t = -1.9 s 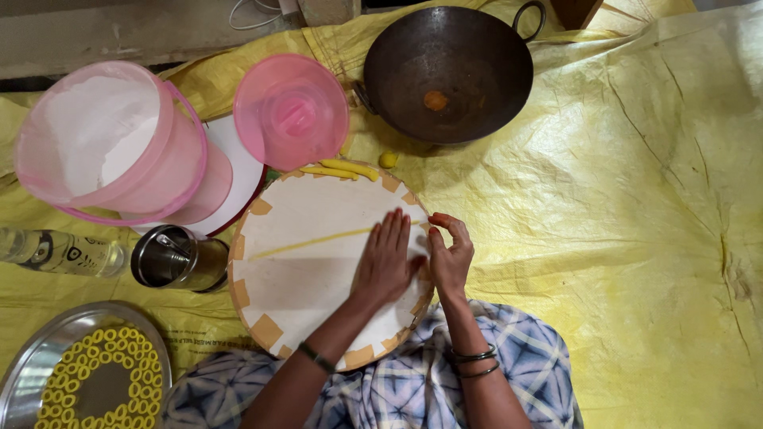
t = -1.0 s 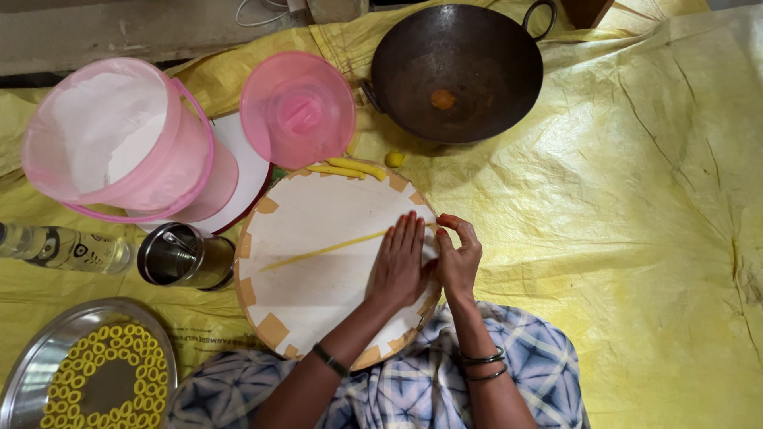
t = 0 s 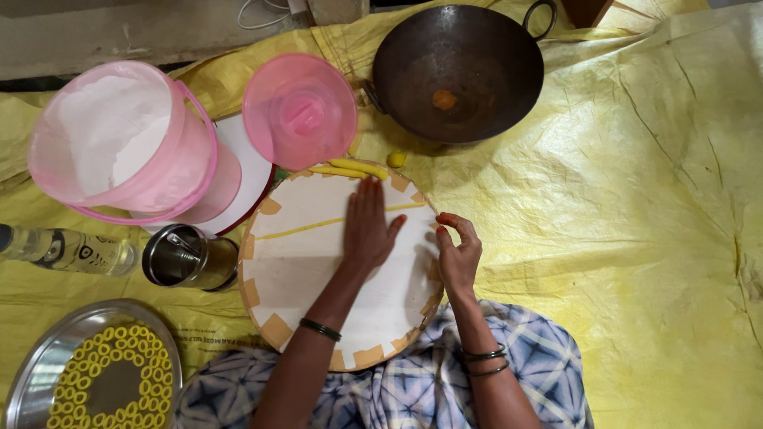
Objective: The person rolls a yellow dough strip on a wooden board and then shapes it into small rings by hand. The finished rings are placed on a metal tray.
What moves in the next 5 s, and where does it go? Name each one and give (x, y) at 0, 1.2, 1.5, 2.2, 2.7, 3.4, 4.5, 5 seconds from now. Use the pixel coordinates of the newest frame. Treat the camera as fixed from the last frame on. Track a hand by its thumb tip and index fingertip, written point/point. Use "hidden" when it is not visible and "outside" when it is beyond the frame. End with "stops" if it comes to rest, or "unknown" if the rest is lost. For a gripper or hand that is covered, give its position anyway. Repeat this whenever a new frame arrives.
long thin yellow dough strip: (340, 220) (347, 242) (341, 217) (343, 224) (347, 243) (345, 246) (341, 214) (344, 238)
left hand: (405, 216)/(377, 182) (381, 273)/(355, 234) (365, 215)/(335, 185) (360, 227)/(330, 193) (349, 282)/(320, 242) (327, 288)/(297, 251) (305, 233)/(274, 201) (314, 265)/(284, 230)

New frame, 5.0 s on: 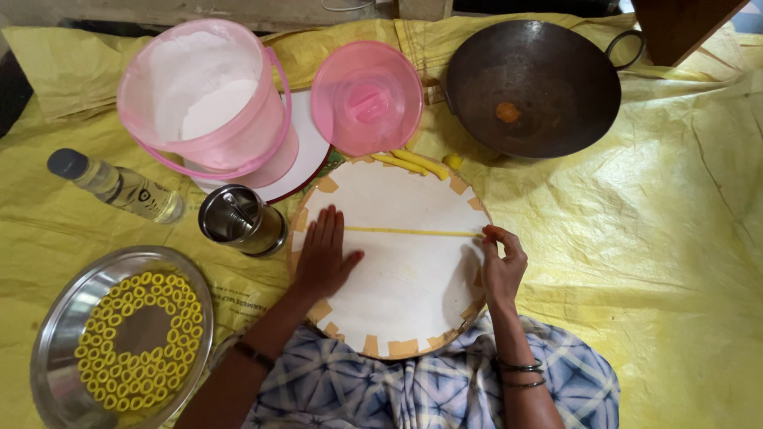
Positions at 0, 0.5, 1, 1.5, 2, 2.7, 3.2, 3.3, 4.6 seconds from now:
long thin yellow dough strip: (393, 231) (395, 221) (394, 211) (393, 244) (394, 222) (397, 218) (394, 245) (398, 235) (404, 239)
left hand: (361, 253)/(337, 214) (363, 247)/(344, 206) (375, 201)/(348, 169) (373, 262)/(357, 221) (369, 193)/(345, 160) (387, 178)/(361, 146) (407, 253)/(385, 210) (408, 226)/(382, 188) (447, 224)/(424, 182)
right hand: (487, 239)/(485, 228) (489, 240)/(489, 230) (490, 241)/(490, 230) (490, 243)/(488, 231) (493, 246)/(491, 236) (494, 245)/(494, 235) (494, 244)/(493, 233) (494, 245)/(492, 234) (502, 243)/(501, 231)

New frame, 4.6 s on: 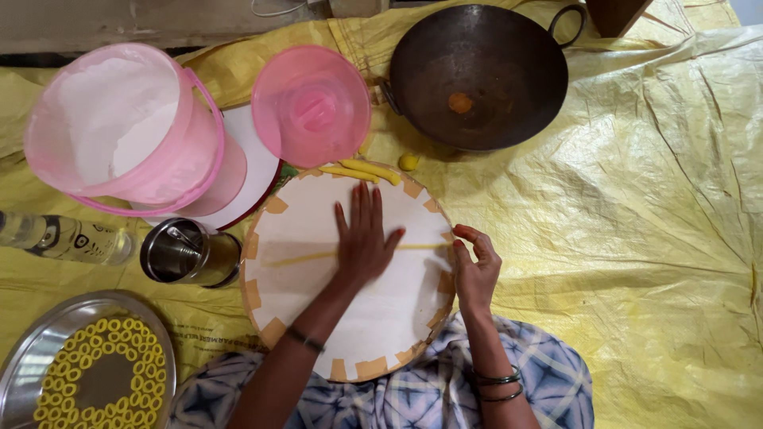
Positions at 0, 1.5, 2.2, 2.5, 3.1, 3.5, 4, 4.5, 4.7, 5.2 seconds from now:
long thin yellow dough strip: (361, 249) (365, 246) (359, 255) (366, 247) (351, 234) (346, 233) (344, 250) (346, 229) (344, 253) (352, 228)
left hand: (402, 229)/(373, 188) (457, 213)/(430, 170) (419, 226)/(390, 186) (286, 241)/(276, 216) (240, 214)/(262, 195) (211, 211)/(249, 189) stops
right hand: (457, 243)/(455, 230) (474, 241)/(474, 227) (475, 240)/(475, 225) (474, 232)/(473, 223) (352, 237)/(357, 208) (273, 216)/(274, 180) (283, 255)/(275, 222) (278, 222)/(272, 190) (280, 273)/(271, 235) (288, 201)/(283, 167)

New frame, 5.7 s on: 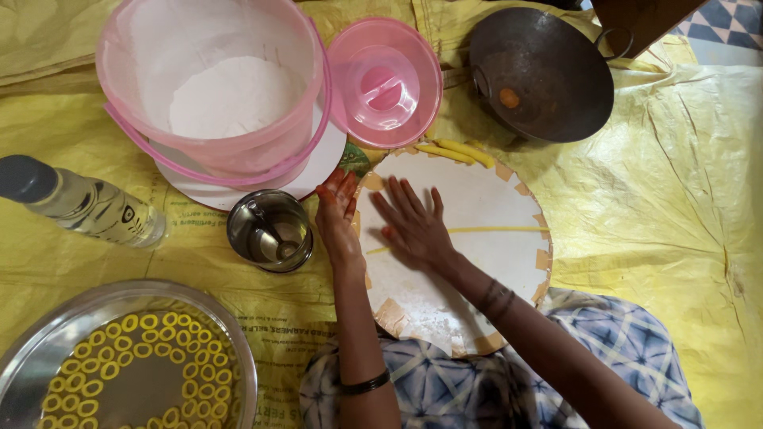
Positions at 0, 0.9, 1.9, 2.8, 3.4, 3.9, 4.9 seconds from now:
long thin yellow dough strip: (455, 230) (458, 230) (454, 225) (454, 228) (458, 212) (468, 237) (452, 228)
left hand: (315, 188)/(339, 168) (343, 187)/(358, 174) (341, 190)/(354, 179) (340, 187)/(354, 177) (331, 185)/(346, 171) (325, 184)/(346, 167) (360, 188)/(368, 173)
right hand: (380, 231)/(376, 193) (398, 218)/(392, 183) (440, 184)/(441, 150) (483, 203)/(484, 170) (426, 179)/(428, 143) (388, 259)/(378, 221) (460, 145)/(455, 136)

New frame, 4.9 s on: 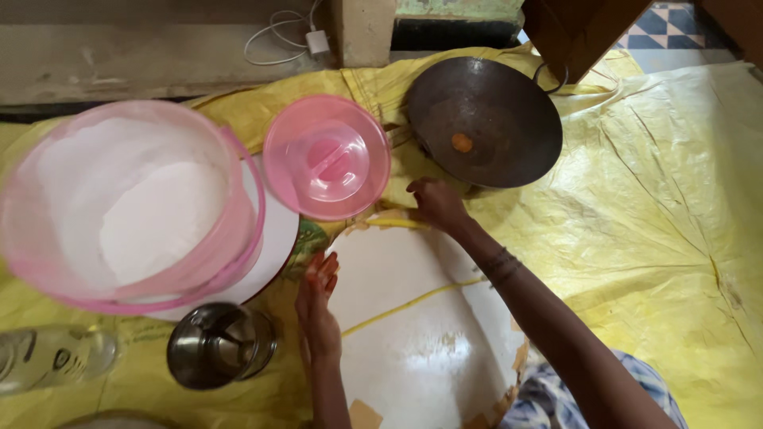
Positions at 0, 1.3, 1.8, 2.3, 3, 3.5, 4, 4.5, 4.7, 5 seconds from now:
long thin yellow dough strip: (415, 302) (415, 302) (415, 302) (425, 290) (430, 299) (418, 277) (419, 282) (422, 306) (419, 294) (416, 293)
short thick yellow dough roll: hidden (387, 208) (388, 213) (402, 214) stops
left hand: (310, 277)/(321, 254) (296, 269)/(309, 248) (287, 269)/(305, 248) (257, 280)/(289, 250) (254, 283)/(281, 252) (263, 282)/(283, 248) (276, 275)/(296, 246) stops
right hand: (417, 199)/(411, 191) (401, 210)/(391, 204) (384, 217)/(381, 208) (324, 324)/(313, 282) (326, 339)/(309, 307) (337, 269)/(326, 232) (335, 286)/(324, 249) (382, 329)/(362, 290) (369, 298)/(353, 261) (371, 277)/(358, 238)

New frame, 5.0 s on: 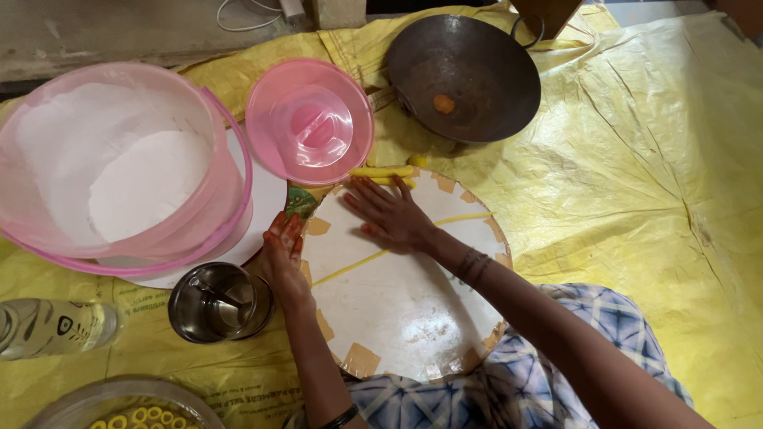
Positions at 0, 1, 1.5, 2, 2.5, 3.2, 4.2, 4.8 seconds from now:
long thin yellow dough strip: (401, 244) (395, 253) (399, 254) (404, 271) (399, 257) (398, 259) (412, 261) (430, 243)
left hand: (264, 234)/(282, 213) (278, 231)/(290, 213) (279, 232)/(291, 216) (280, 231)/(291, 215) (280, 231)/(290, 215) (279, 232)/(289, 218) (284, 229)/(295, 223) (358, 248)/(366, 253)
right hand: (357, 231)/(341, 196) (465, 235)/(463, 218) (450, 191)/(449, 170) (433, 227)/(423, 196) (483, 231)/(481, 221) (440, 193)/(443, 161) (355, 301)/(350, 291) (379, 250)/(379, 245)

